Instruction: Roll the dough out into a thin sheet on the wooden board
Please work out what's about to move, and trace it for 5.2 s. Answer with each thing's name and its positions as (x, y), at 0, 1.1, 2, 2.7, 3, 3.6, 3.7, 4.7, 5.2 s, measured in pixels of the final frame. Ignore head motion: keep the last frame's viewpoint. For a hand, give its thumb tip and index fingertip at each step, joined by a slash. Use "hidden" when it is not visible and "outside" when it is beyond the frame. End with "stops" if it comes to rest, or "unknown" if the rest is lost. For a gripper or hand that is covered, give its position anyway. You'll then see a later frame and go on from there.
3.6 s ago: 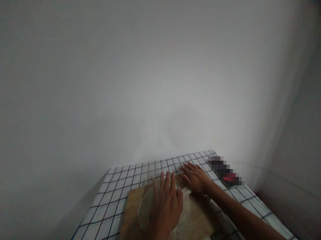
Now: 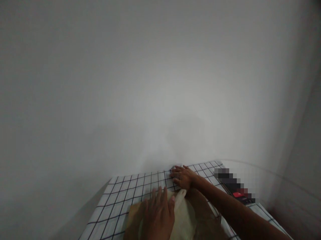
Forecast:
wooden rolling pin: (179, 199) (196, 179) (196, 170) (199, 167) (195, 170) (194, 173) (192, 175) (185, 212) (184, 211)
flat sheet of dough: (179, 220) (171, 224) (178, 228) (174, 232) outside (171, 239) (170, 234) stops
left hand: (171, 203)/(170, 191) (156, 209)/(155, 209) (169, 200)/(164, 198) (185, 189)/(183, 187) (179, 223)/(183, 203) (185, 203)/(179, 201) (182, 195)/(176, 195) (175, 201)/(175, 187) (172, 198)/(172, 183)
right hand: (174, 181)/(170, 176) (205, 193)/(203, 190) (202, 184)/(200, 185) (205, 178)/(202, 179) (204, 178)/(203, 187) (205, 179)/(205, 189) (204, 179)/(205, 192) (195, 197)/(189, 186) (190, 192)/(185, 183)

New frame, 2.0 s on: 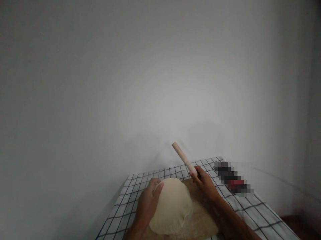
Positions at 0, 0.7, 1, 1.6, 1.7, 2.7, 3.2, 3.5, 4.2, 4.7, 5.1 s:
wooden rolling pin: (187, 162) (191, 159) (187, 163) (185, 164) (184, 166) (181, 198) (181, 197) (180, 199) (182, 200) (182, 201) (182, 203)
flat sheet of dough: (171, 206) (167, 208) (171, 214) (165, 213) (165, 210) (158, 203) stops
left hand: (162, 184)/(161, 185) (177, 177)/(177, 177) (172, 203)/(177, 189) (178, 189)/(176, 189) (177, 183)/(173, 184) (172, 189)/(174, 179) (171, 186)/(171, 176) (171, 188)/(172, 176) (172, 188)/(173, 176) (172, 190)/(173, 177) (173, 192)/(174, 178)
right hand: (191, 173)/(192, 174) (195, 168)/(194, 170) (193, 168)/(195, 176) (193, 168)/(196, 178) (193, 169)/(196, 180) (189, 185)/(186, 178) (186, 182)/(184, 176) (189, 187)/(186, 178) (189, 185)/(187, 178) (191, 189)/(188, 181) (191, 191)/(189, 182)

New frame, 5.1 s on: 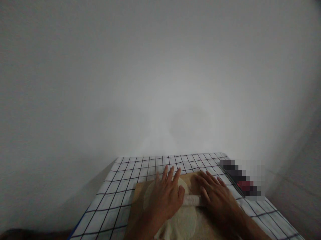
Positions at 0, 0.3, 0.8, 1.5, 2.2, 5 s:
wooden rolling pin: (191, 201) (188, 190) (191, 199) (189, 188) (192, 206) (191, 188)
left hand: (180, 188)/(181, 171) (177, 175)/(176, 164) (180, 186)/(181, 170) (179, 173)/(179, 164) (181, 187)/(184, 171) unknown
right hand: (202, 189)/(196, 177) (194, 172)/(191, 164) (202, 190)/(196, 177) (192, 169)/(190, 162) (203, 203)/(198, 187) (203, 177)/(198, 170)

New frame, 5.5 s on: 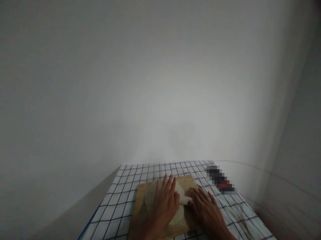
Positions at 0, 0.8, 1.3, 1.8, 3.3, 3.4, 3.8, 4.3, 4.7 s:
wooden rolling pin: (184, 200) (195, 166) (186, 164) (186, 165) (186, 165) (181, 170) (182, 202) (179, 194) (181, 197)
flat sheet of dough: (178, 213) (166, 200) (164, 195) (166, 195) (172, 193) (173, 200) stops
left hand: (174, 194)/(178, 180) (153, 188)/(156, 181) (154, 187)/(157, 182) (162, 183)/(157, 184) (178, 222)/(186, 204) (176, 216)/(183, 201) (174, 197)/(176, 185) (170, 191)/(173, 180) (173, 192)/(174, 180)
right hand: (193, 206)/(188, 198) (200, 178)/(197, 176) (189, 171)/(186, 173) (189, 171)/(186, 175) (188, 173)/(187, 176) (186, 179)/(186, 179) (194, 206)/(192, 203) (187, 176)/(184, 176) (189, 183)/(185, 177)

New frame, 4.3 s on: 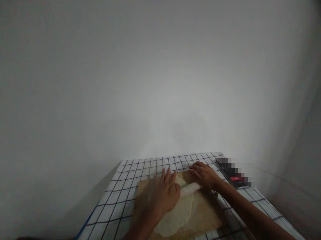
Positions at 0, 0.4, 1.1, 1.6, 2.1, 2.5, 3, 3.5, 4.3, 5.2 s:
wooden rolling pin: (186, 191) (188, 194) (186, 190) (183, 188) (189, 194) (189, 195) (182, 183) (186, 188) (195, 209) (186, 184)
left hand: (174, 187)/(177, 176) (178, 189)/(179, 175) (174, 182)/(176, 170) (172, 179)/(172, 168) (178, 185)/(179, 170) (177, 184)/(179, 170) (171, 169)/(172, 161) (176, 178)/(178, 167) (181, 201)/(186, 182) (177, 171)/(178, 164)
right hand: (193, 171)/(190, 171) (196, 178)/(192, 171) (193, 172)/(189, 168) (188, 172)/(185, 169) (200, 181)/(195, 171) (200, 180)/(197, 172) (186, 163)/(185, 160) (195, 173)/(191, 167) (209, 213)/(202, 194) (189, 167)/(187, 163)

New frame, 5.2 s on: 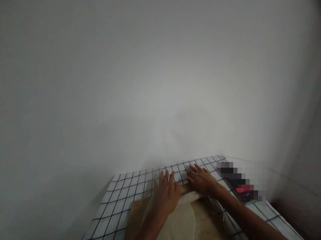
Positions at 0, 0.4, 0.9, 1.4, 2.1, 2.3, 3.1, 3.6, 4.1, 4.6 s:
wooden rolling pin: (186, 199) (190, 205) (192, 211) (193, 209) (190, 204) (190, 204) (188, 204) (175, 204) (175, 207) (175, 203)
left hand: (175, 185)/(176, 175) (180, 195)/(179, 179) (182, 218)/(191, 207) (189, 214)/(191, 206) (187, 204)/(183, 212) (187, 203)/(184, 209) (188, 202)/(189, 208) (167, 219)/(171, 206) (171, 197)/(170, 185) (170, 193)/(167, 180)
right hand: (188, 178)/(186, 172) (197, 190)/(193, 179) (201, 197)/(196, 186) (200, 194)/(195, 184) (195, 182)/(196, 188) (194, 181)/(197, 187) (195, 181)/(197, 186) (180, 174)/(184, 179) (174, 183)/(173, 181) (176, 184)/(175, 180)

